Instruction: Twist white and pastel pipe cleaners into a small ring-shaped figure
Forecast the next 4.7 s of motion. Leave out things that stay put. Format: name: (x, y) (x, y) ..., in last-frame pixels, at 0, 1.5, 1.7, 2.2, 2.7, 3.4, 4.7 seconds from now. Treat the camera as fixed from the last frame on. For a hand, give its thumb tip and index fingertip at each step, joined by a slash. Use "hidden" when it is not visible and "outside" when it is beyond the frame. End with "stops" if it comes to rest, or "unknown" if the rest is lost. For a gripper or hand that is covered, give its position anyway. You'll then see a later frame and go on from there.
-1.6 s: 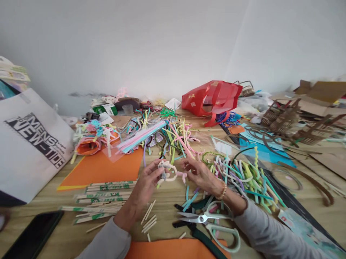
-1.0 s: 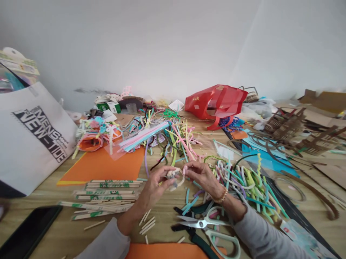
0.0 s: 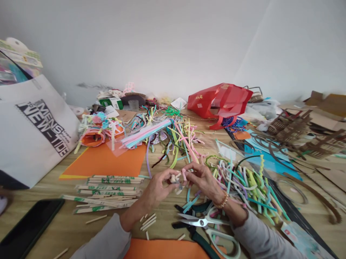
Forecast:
right hand: (183, 173)/(182, 174) (181, 178)/(175, 179) (181, 178)/(175, 179) (179, 179)/(177, 179) (178, 179)/(179, 178) (180, 176)/(182, 179) (180, 175)/(183, 179)

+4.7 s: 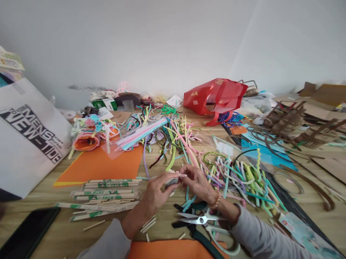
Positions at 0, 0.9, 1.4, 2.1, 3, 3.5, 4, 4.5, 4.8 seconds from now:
left hand: (177, 185)/(181, 178) (177, 182)/(177, 177) (178, 182)/(177, 177) (179, 192)/(176, 172) (172, 184)/(173, 175) (174, 180)/(175, 176) (174, 185)/(175, 175) (172, 182)/(176, 172) (171, 181)/(175, 174)
right hand: (178, 175)/(181, 178) (176, 177)/(178, 180) (176, 179)/(178, 181) (177, 181)/(172, 179) (178, 182)/(174, 177) (178, 179)/(174, 174) (178, 177)/(176, 174) (178, 177)/(181, 173) (177, 178)/(179, 174)

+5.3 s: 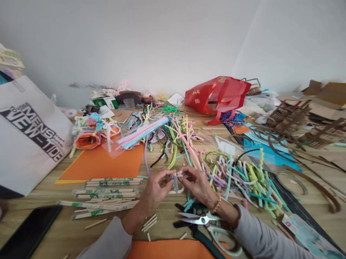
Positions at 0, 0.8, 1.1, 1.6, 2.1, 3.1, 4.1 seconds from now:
right hand: (178, 178)/(178, 177) (180, 177)/(180, 175) (180, 178)/(179, 177) (180, 178)/(179, 178) (180, 173)/(181, 184) (177, 179)/(180, 183) (181, 183)/(176, 183)

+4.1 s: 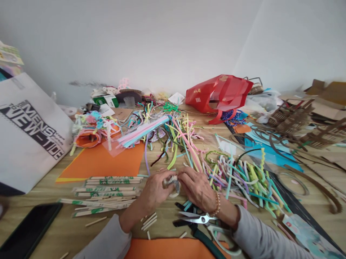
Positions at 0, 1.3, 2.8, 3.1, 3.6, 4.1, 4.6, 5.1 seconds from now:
white and pastel pipe cleaner ring figure: (174, 185) (174, 175) (178, 182) (176, 180) (178, 181) (176, 175) (173, 174) (176, 183)
left hand: (172, 184)/(178, 177) (174, 183)/(180, 175) (177, 182)/(180, 177) (175, 179)/(177, 172) (176, 181)/(180, 173) (170, 177)/(178, 170) (173, 180)/(182, 173) (175, 182)/(181, 177)
right hand: (181, 182)/(176, 182) (180, 179)/(182, 181) (181, 175)/(180, 178) (181, 178)/(178, 180) (180, 179)/(181, 180) (181, 172)/(181, 185) (180, 177)/(180, 185) (182, 184)/(184, 191)

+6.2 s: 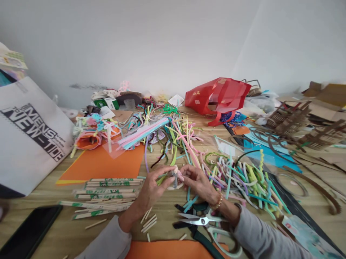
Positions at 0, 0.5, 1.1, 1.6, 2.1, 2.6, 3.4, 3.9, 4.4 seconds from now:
left hand: (173, 178)/(178, 170) (172, 179)/(176, 168) (169, 174)/(172, 164) (175, 178)/(181, 177) (178, 182)/(181, 184) (175, 182)/(178, 189) (175, 183)/(179, 185) (175, 176)/(175, 174) (171, 172)/(170, 163)
right hand: (179, 176)/(179, 178) (182, 174)/(179, 178) (190, 167)/(191, 174) (194, 165)/(194, 173) (187, 180)/(184, 182) (185, 185)/(182, 185) (190, 162)/(191, 166) (187, 179)/(184, 177) (184, 183)/(178, 182)

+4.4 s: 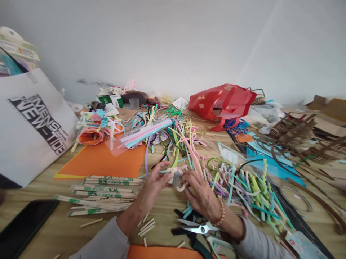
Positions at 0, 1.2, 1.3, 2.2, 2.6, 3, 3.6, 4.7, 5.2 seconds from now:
white and pastel pipe cleaner ring figure: (177, 178) (176, 178) (176, 178) (179, 186) (180, 187) (183, 180) (181, 186) (179, 188) (178, 188)
left hand: (174, 175)/(172, 166) (181, 185)/(179, 181) (180, 184)/(178, 181) (179, 182)/(180, 177) (176, 178)/(178, 172) (172, 172)/(172, 163) (181, 186)/(181, 192) (180, 180)/(180, 189) (180, 182)/(180, 191)
right hand: (186, 187)/(180, 186) (185, 185)/(182, 186) (185, 186)/(182, 188) (186, 176)/(179, 182) (186, 185)/(180, 179) (188, 183)/(185, 174) (180, 191)/(180, 182) (180, 186)/(182, 186) (179, 185)/(180, 187)

